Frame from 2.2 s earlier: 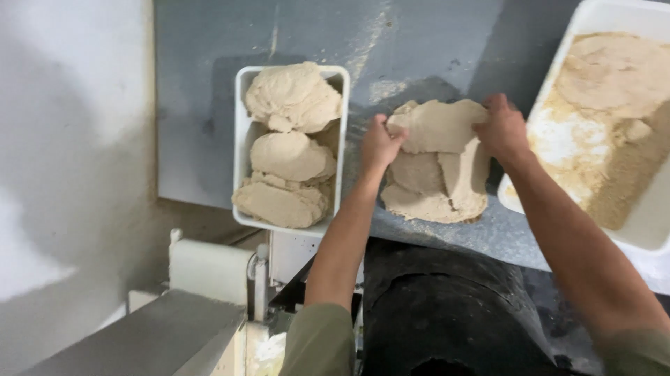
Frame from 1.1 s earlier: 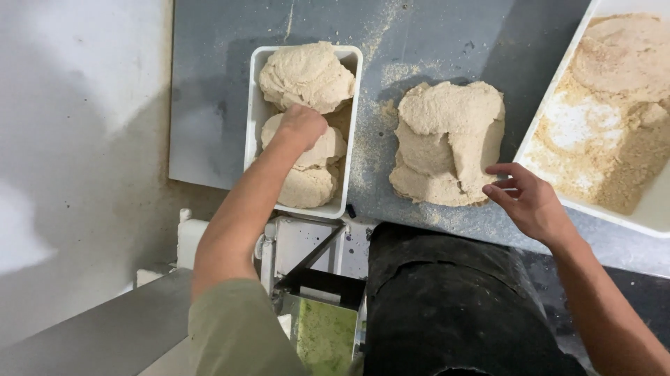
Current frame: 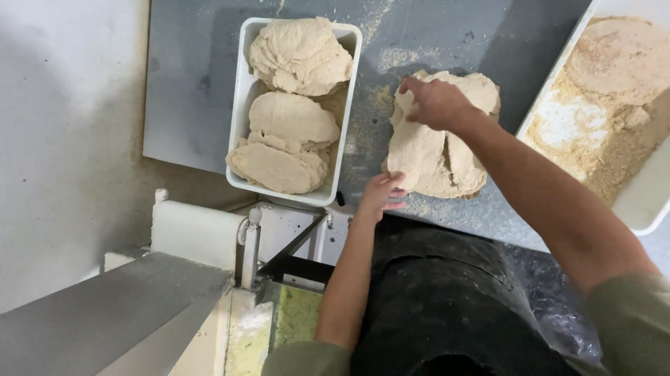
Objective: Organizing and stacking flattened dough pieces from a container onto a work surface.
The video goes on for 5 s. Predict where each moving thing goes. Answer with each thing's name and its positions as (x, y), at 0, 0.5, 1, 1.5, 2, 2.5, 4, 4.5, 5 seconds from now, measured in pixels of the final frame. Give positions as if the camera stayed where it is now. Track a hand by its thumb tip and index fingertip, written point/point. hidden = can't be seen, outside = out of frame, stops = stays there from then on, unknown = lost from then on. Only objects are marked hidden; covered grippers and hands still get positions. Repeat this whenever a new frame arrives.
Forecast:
flattened oval dough piece: (270, 167) (270, 167) (274, 171) (378, 158) (449, 168) (444, 173) (459, 178) stops
rounded flattened dough piece: (293, 118) (293, 118) (293, 118) (293, 118) (293, 118) (293, 118) (405, 163) (419, 154) (418, 152)
left hand: (405, 174)/(398, 176) (360, 173)/(352, 172) (291, 175)/(298, 167) (360, 164)/(344, 144) (413, 165)/(402, 152) (438, 184)/(436, 153) (402, 154)/(390, 151) (411, 143)/(391, 124) (323, 141)/(331, 110)
right hand: (411, 123)/(407, 97) (412, 143)/(411, 117) (471, 198)/(474, 182) (456, 212)/(461, 190) (451, 216)/(461, 193) (443, 212)/(447, 178) (456, 216)/(459, 191) (459, 219)/(462, 195) (453, 223)/(453, 202)

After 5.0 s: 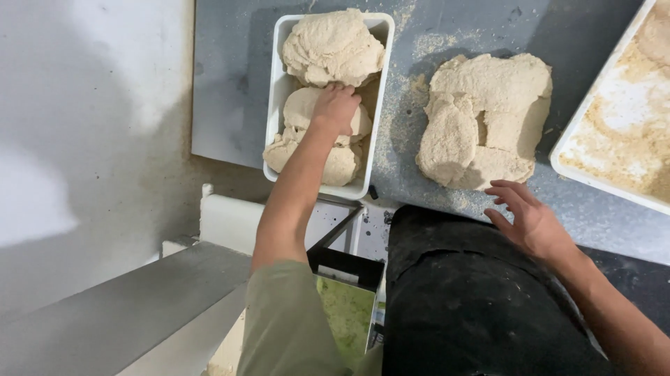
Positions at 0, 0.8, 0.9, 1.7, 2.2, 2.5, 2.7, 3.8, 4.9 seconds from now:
large flattened dough piece: (326, 113) (297, 101) (344, 103) (515, 117) (504, 112) (522, 115) stops
flattened oval dough piece: hidden hidden hidden (323, 109) (323, 109) (316, 110) (319, 108) (483, 85) (489, 75)
left hand: (351, 131)/(359, 100) (295, 121)/(277, 112) (337, 118)/(309, 111) (466, 158)/(457, 156) (471, 168)/(453, 159) (348, 124)/(357, 104) (352, 119)/(360, 103) (454, 61)/(451, 62) (333, 124)/(347, 112)
right hand: (488, 214)/(488, 191) (478, 199)/(482, 173) (466, 187)/(476, 152) (517, 72)/(519, 48) (507, 87)/(512, 53) (504, 177)/(506, 159) (498, 191)/(499, 170) (521, 83)/(530, 70) (519, 132)/(532, 106)

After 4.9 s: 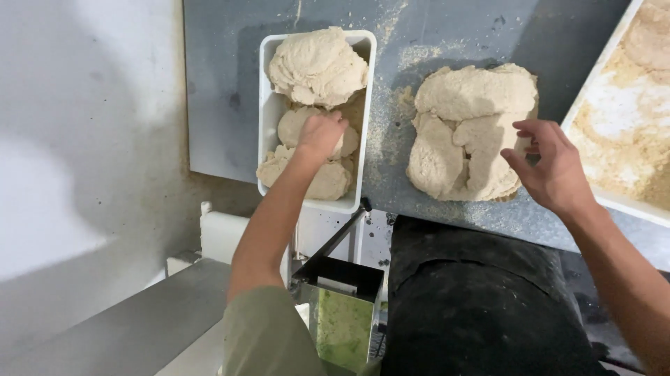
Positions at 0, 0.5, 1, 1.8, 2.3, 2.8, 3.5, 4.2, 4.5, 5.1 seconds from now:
flattened oval dough piece: (316, 132) (321, 131) (308, 123) (485, 166) (499, 161) stops
flattened oval dough piece: hidden hidden hidden (320, 130) (320, 130) (313, 129) (283, 143) (446, 144) (443, 149) (443, 149)
left hand: (327, 140)/(340, 127) (324, 135)/(342, 119) (299, 137)/(306, 125) (490, 149)/(477, 134) (411, 131)/(401, 120) (339, 138)/(349, 125) (284, 156)/(275, 146) (452, 106)/(433, 103) (402, 92)/(392, 75) (316, 54)/(314, 48)
right hand: (507, 150)/(519, 124) (537, 156)/(544, 137) (533, 157)/(539, 138) (493, 189)/(501, 178) (502, 204)/(521, 186) (479, 221)/(484, 201) (482, 205)/(485, 180) (460, 164)/(479, 154) (466, 169)/(489, 152) (491, 203)/(504, 185)

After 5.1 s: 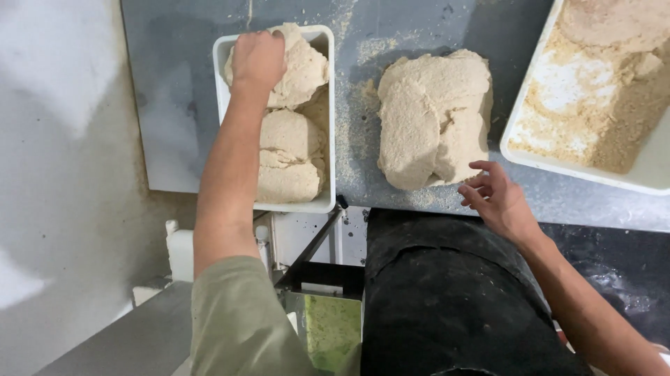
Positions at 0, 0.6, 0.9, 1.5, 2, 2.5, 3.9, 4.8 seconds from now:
rounded flattened dough piece: (277, 61) (472, 43) (465, 89) stops
rounded flattened dough piece: hidden (285, 62) (285, 62) (280, 67) (267, 47) (368, 55) (414, 93) (414, 93)
long flattened dough piece: (283, 183) (283, 183) (283, 183) (283, 183) (283, 183) (283, 183) (270, 181) (228, 242)
left hand: (274, 56)/(271, 50) (427, 51)/(446, 42) (448, 118)/(455, 110) (313, 74)/(298, 48) (269, 49)/(273, 46) (348, 60)/(352, 61) (299, 174)/(308, 164) (202, 261)/(190, 267)
right hand: (462, 187)/(472, 169) (464, 185)/(468, 164) (468, 192)/(470, 169) (460, 199)/(459, 182) (461, 199)/(460, 181) (451, 202)/(449, 184) (432, 208)/(428, 193) (302, 188)/(304, 168)

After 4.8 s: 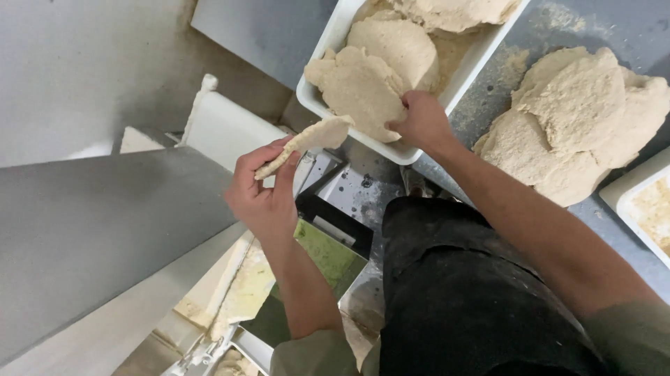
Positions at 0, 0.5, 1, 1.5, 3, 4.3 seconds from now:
long flattened dough piece: (306, 143) (295, 157) (398, 137) (618, 148) outside outside
flattened oval dough piece: (363, 92) (398, 35) (587, 155) (566, 171) (565, 162) (565, 162)
large flattened dough piece: (455, 8) (455, 8) (455, 8) (455, 8) (455, 8) outside
left hand: (296, 150)/(280, 151) (279, 163)/(269, 161) (365, 135)/(347, 131) (541, 135)/(537, 121) (427, 40)/(428, 44) outside
right hand: (387, 126)/(398, 106) (426, 25)/outside (624, 159)/outside (567, 206)/(607, 184) (642, 144)/outside outside

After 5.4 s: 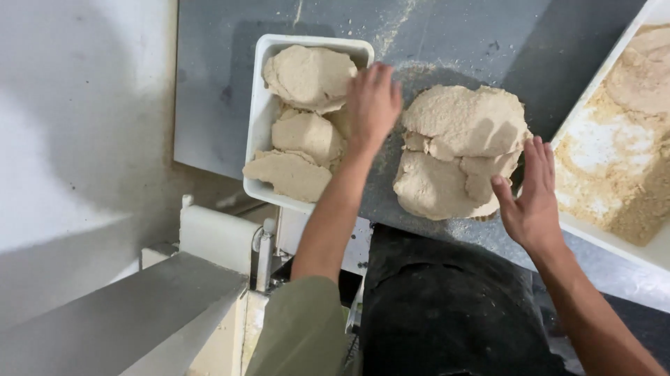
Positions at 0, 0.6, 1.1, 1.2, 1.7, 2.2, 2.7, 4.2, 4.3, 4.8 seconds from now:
flattened oval dough piece: (310, 74) (309, 71) (292, 54) (311, 70) (436, 165) stops
flattened oval dough piece: hidden hidden (317, 80) (317, 80) (317, 80) (317, 80) (310, 70) (494, 159) stops
left hand: (402, 86)/(398, 64) (343, 80)/(353, 67) (276, 45)/(276, 40) (291, 51)/(290, 45) (419, 196)/(431, 191) (350, 123)/(349, 103) (323, 79)/(328, 66) (458, 190)/(467, 186) (421, 153)/(433, 145) (337, 82)/(337, 67)
right hand: (494, 176)/(525, 141) (496, 202)/(516, 169) (506, 212)/(524, 180) (506, 211)/(521, 180) (497, 227)/(513, 198) (458, 244)/(462, 214) (478, 250)/(486, 222) (463, 226)/(481, 195) (460, 220)/(479, 189) (470, 228)/(490, 197)

